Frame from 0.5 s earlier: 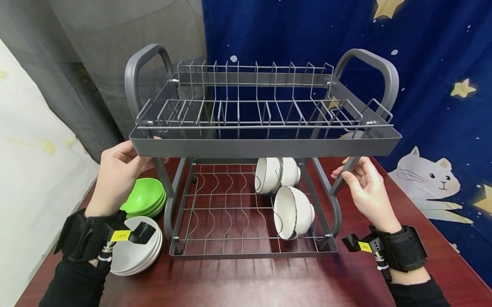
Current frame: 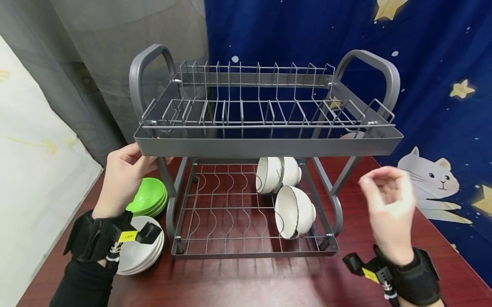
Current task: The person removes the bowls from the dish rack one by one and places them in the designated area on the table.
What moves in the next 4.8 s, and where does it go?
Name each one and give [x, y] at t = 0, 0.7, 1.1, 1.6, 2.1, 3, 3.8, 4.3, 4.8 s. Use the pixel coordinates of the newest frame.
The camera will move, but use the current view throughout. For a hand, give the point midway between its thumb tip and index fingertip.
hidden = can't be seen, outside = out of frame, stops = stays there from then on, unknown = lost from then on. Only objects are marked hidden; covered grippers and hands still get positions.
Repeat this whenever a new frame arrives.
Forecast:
white ceramic bowl with dark rim: [294, 211] [288, 211] [286, 211] [301, 212] [395, 226] [354, 188] [351, 196] [354, 202] [354, 202]

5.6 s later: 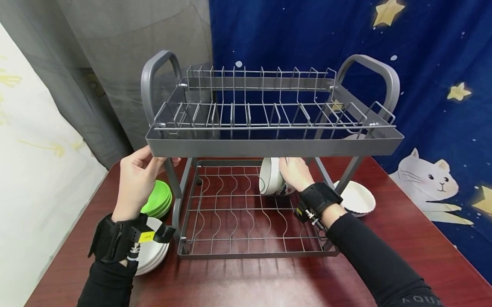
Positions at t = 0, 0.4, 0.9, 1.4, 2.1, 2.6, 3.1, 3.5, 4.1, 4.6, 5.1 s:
white ceramic bowl with dark rim: [286, 183] [287, 183] [287, 181] [296, 174] [327, 215] [413, 198] [365, 190] [359, 192] [358, 193] stops
right hand: [286, 154] [289, 160] [288, 158] [293, 150] [347, 190] [433, 189] [386, 187] [381, 187] [379, 188] [376, 189] [399, 181]

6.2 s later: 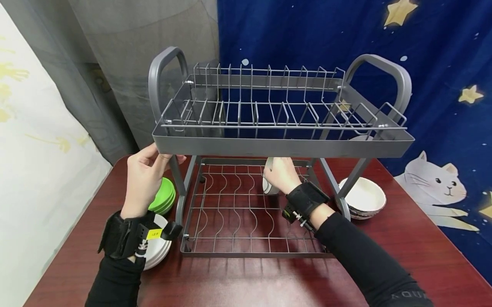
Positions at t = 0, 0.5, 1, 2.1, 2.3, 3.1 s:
white ceramic bowl with dark rim: [271, 179] [269, 178] hidden [405, 218] [413, 195] [368, 190]
right hand: [273, 160] [274, 162] [275, 158] [425, 199] [434, 188] [392, 187]

